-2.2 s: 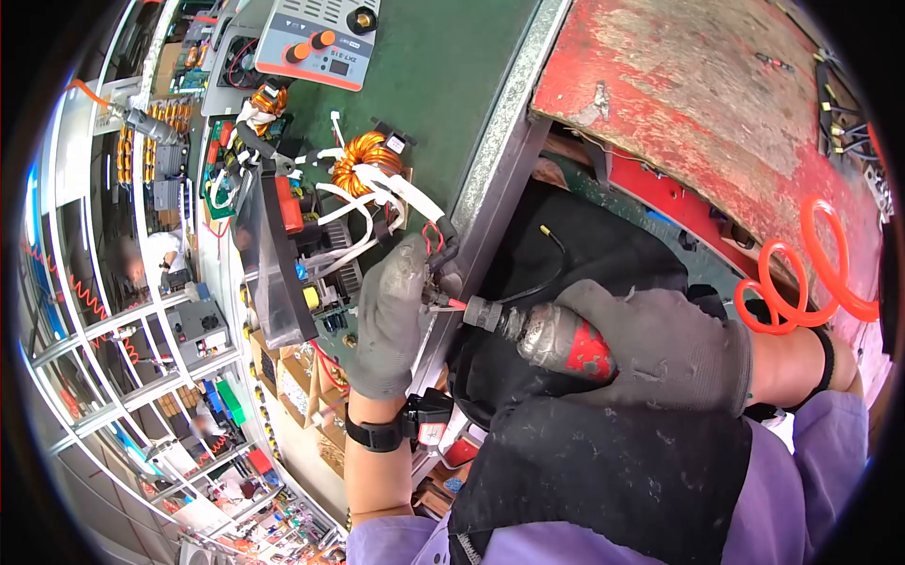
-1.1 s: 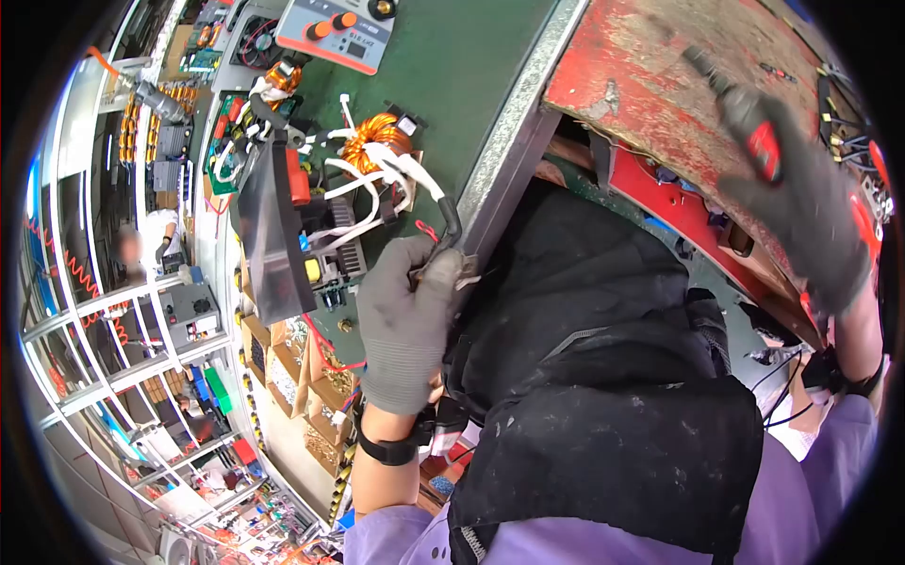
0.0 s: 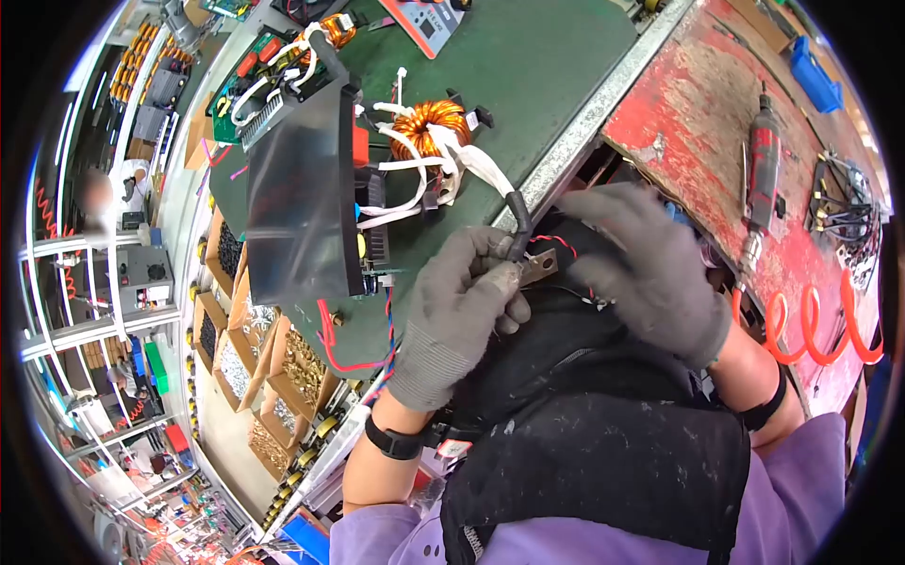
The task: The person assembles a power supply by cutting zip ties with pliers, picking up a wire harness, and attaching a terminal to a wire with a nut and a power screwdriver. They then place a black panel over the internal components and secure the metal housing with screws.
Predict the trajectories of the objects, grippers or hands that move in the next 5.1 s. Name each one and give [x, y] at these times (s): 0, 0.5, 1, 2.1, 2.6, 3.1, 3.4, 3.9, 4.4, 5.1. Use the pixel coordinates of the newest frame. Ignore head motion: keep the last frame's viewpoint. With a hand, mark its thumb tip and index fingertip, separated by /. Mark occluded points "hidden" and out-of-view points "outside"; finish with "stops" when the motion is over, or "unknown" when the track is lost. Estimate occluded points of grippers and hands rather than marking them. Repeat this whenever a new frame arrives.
red pneumatic screwdriver: [764, 167] [764, 167] [764, 167] [753, 276] [690, 307] [688, 296] [690, 297] [704, 297] [742, 88] [696, 60]
metal shunt plate with red twisted wire: [534, 267] [527, 282] [553, 262] [610, 218] [610, 211] [612, 205] [612, 210] [612, 210] [537, 262] [537, 262]
brass bolt with washer: hidden hidden hidden hidden hidden hidden hidden hidden [328, 323] [277, 308]
left hand: [506, 269]/[511, 254] [450, 171]/[501, 210] [531, 214]/[536, 228] [586, 197]/[598, 206] [588, 194]/[599, 200] [587, 193]/[596, 197] [591, 190]/[600, 199] [595, 200]/[596, 204] [410, 377]/[411, 356] [272, 312]/[279, 296]
right hand: [586, 240]/[591, 217] [540, 282]/[544, 292] [564, 249]/[559, 254] [736, 304]/[748, 243] [678, 350]/[700, 287] [671, 347]/[691, 301] [671, 346]/[693, 300] [696, 352]/[714, 262] [736, 101]/[744, 76] [447, 177]/[385, 91]

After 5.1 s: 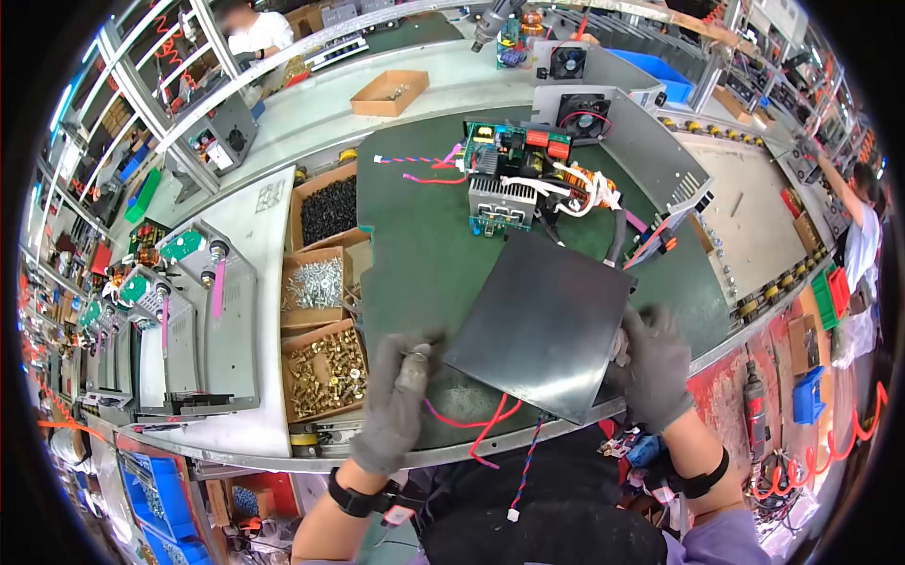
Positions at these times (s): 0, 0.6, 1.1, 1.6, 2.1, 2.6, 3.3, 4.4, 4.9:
red pneumatic screwdriver: [755, 410] [755, 410] [751, 403] [748, 398] [650, 407] [666, 407] [696, 387] [695, 369] [671, 372]
circuit board assembly with black cover sheet: [542, 325] [358, 256] [380, 255] stops
metal shunt plate with red twisted wire: hidden hidden [589, 363] [589, 363] [589, 363] [589, 363] [590, 372] [587, 289] [612, 287]
brass bolt with washer: [423, 350] hidden hidden [563, 351] [571, 340] [602, 330] [647, 305] [626, 291] [613, 290]
left hand: [422, 353]/[430, 342] [297, 292]/[307, 272] [218, 320]/[229, 315] [576, 355]/[573, 338] [570, 319]/[578, 329] [598, 320]/[593, 320] [606, 374]/[594, 352] [592, 280]/[592, 269] [608, 279]/[612, 246]
right hand: [599, 364]/[624, 293] [440, 303]/[449, 237] [716, 374]/[737, 341] [737, 400]/[745, 392] [634, 433]/[633, 395] [654, 418]/[639, 398] [691, 394]/[670, 385] [681, 382]/[667, 363] [654, 378]/[651, 371]

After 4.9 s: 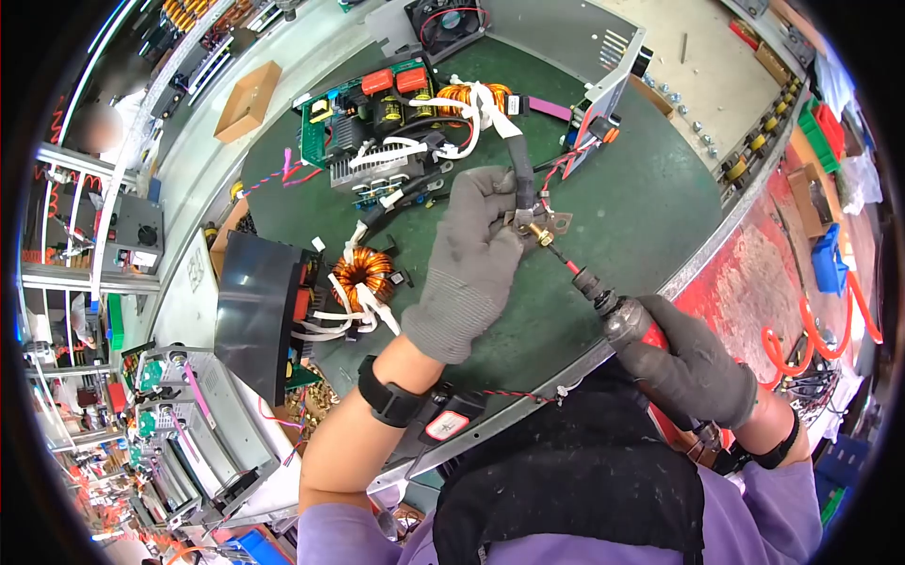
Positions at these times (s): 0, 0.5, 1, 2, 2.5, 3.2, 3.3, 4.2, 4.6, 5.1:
red pneumatic screwdriver: [643, 339] [619, 381] [588, 341] [591, 343] [592, 335] [601, 342] [602, 344] [606, 329] [607, 328] [619, 331]
metal shunt plate with red twisted wire: [544, 222] [547, 228] [524, 215] [512, 221] [512, 221] [512, 221] [512, 221] [523, 240] [518, 222] [521, 222]
brass bolt with washer: [542, 234] [526, 240] [513, 218] [513, 220] [513, 220] [513, 220] [513, 220] [520, 217] stops
white pallet carrying metal housings: [201, 431] [201, 431] [201, 431] [193, 428] [184, 431] [163, 452] stops
left hand: [524, 231]/[516, 181] [522, 252]/[511, 182] [520, 272]/[476, 169] [299, 453]/[285, 427] [278, 448]/[261, 428] [280, 438]/[273, 427] [281, 440]/[276, 429] [497, 221]/[506, 206] [495, 217]/[509, 204] [510, 227]/[511, 208]
right hand: [619, 353]/[623, 323] [609, 358]/[606, 379] [566, 371]/[563, 313] [577, 371]/[575, 296] [581, 366]/[582, 292] [590, 372]/[580, 304] [586, 373]/[578, 304] [586, 366]/[579, 297] [586, 368]/[579, 297] [608, 345]/[582, 313]

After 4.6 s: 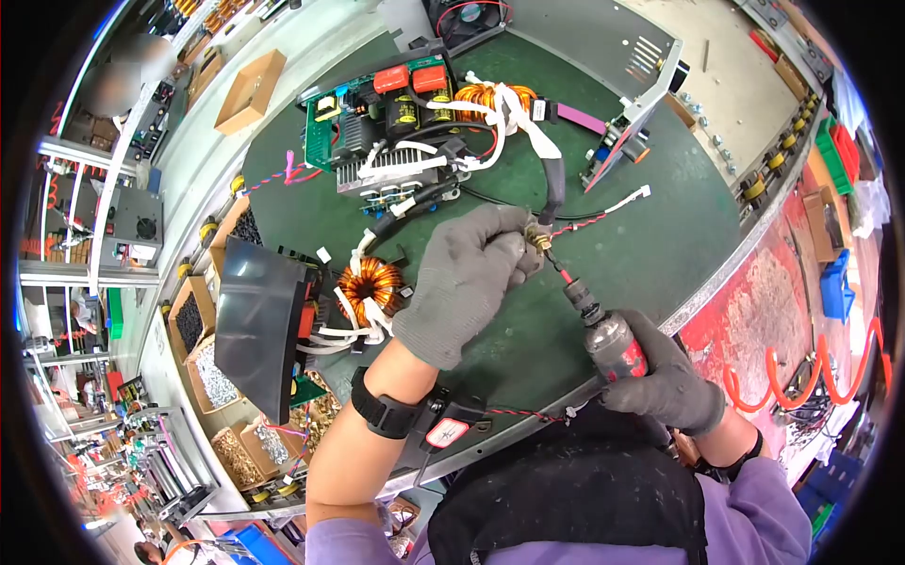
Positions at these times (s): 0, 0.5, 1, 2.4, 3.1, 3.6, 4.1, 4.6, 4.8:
red pneumatic screwdriver: [622, 360] [635, 366] [642, 370] [675, 381] [679, 386] [670, 393] [650, 404] [780, 326] [781, 292]
metal shunt plate with red twisted wire: [537, 243] [541, 242] [578, 242] [628, 187] [611, 195] [621, 208] [591, 228] [576, 244] [576, 244]
brass bolt with washer: [540, 240] [547, 241] hidden [615, 219] hidden hidden hidden [553, 253] [553, 253]
left hand: [515, 238]/[529, 223] [530, 249]/[531, 226] [591, 201]/[566, 232] [581, 185]/[624, 185] [542, 158]/[626, 182] [592, 189]/[611, 189] [572, 223]/[563, 200] [496, 370]/[489, 324] [492, 366]/[483, 322]
right hand: [600, 402]/[595, 323] [625, 385]/[597, 341] [627, 389]/[603, 349] [678, 359]/[637, 360] [686, 352]/[642, 366] [655, 388]/[623, 357] [641, 394]/[613, 375] [769, 324]/[791, 298] [765, 292]/[789, 253]

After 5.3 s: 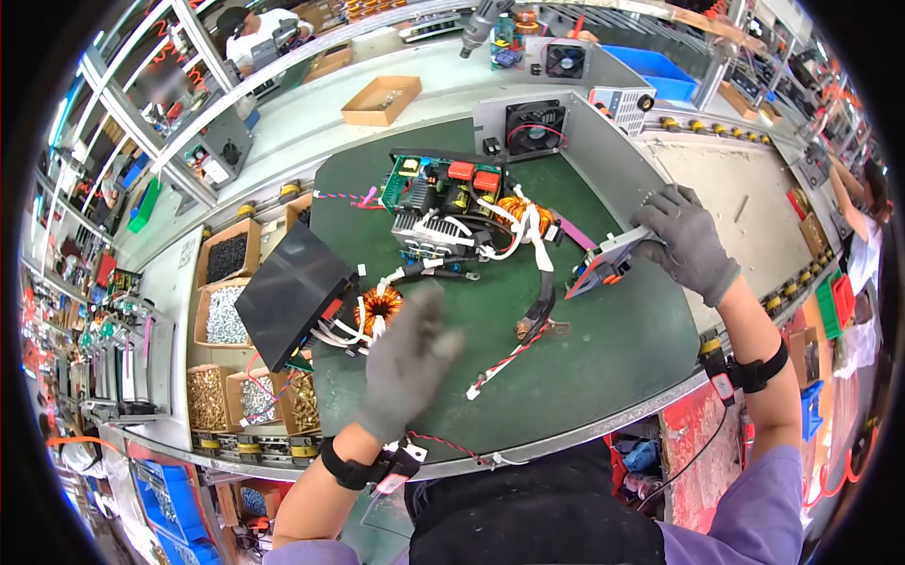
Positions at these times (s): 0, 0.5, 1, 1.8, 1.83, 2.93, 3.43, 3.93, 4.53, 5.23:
red pneumatic screwdriver: hidden hidden hidden hidden hidden hidden hidden hidden [727, 440] [587, 490]
green circuit board assembly with heatsink and coil: [450, 209] [398, 200] [383, 219] [458, 252] [456, 250] [445, 268] stops
grey metal housing with fan and control panel: [615, 172] [628, 278] [624, 280] [578, 283] [578, 283] [563, 287] stops
left hand: [458, 350]/[453, 309] [435, 267]/[422, 230] [395, 299]/[399, 248] [520, 349]/[502, 314] [520, 355]/[499, 317] [373, 408]/[369, 379] [325, 450]/[325, 435] [226, 370]/[225, 356] [161, 356]/[157, 348] [362, 389]/[367, 376]
right hand: [639, 253]/[637, 220] [593, 408]/[591, 378] [624, 240]/[634, 181] [592, 242]/[592, 177] [592, 241]/[593, 178] [589, 435]/[575, 413] [499, 461]/[485, 436] [494, 478]/[486, 458] [711, 444]/[730, 430] [562, 513]/[583, 477]

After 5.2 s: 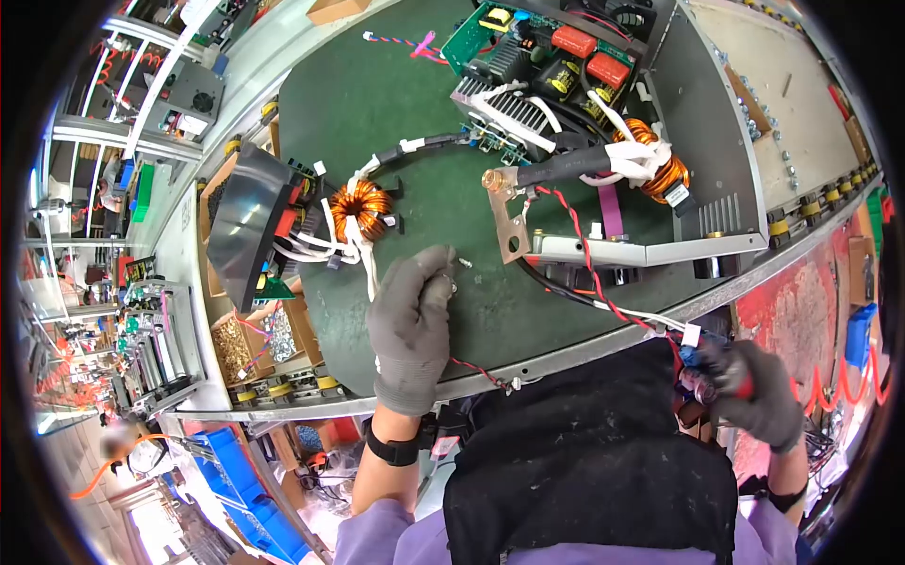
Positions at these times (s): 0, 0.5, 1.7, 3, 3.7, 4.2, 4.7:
red pneumatic screwdriver: [731, 373] [587, 363] [828, 281] [791, 242] [794, 213] [790, 213] [775, 219]
green circuit board assembly with heatsink and coil: [549, 88] [549, 88] [581, 56] [531, 77] [539, 62] outside outside
grey metal housing with fan and control panel: [703, 127] [703, 127] [703, 127] [703, 127] [703, 127] [703, 127] [682, 100]
small silver screw: [452, 287] [455, 303] [766, 174] hidden hidden hidden hidden
left hand: [442, 280]/[448, 259] [437, 297]/[445, 267] [675, 150]/[701, 93] [642, 178]/[652, 143] [657, 157]/[654, 147] [662, 78]/[668, 46] [599, 124]/[631, 132]
right hand: [712, 405]/[723, 357] [565, 404]/[573, 317] [829, 333]/[805, 259] [779, 282]/[777, 211] [787, 241]/[785, 175] [781, 241]/[781, 174] [767, 247]/[765, 179]

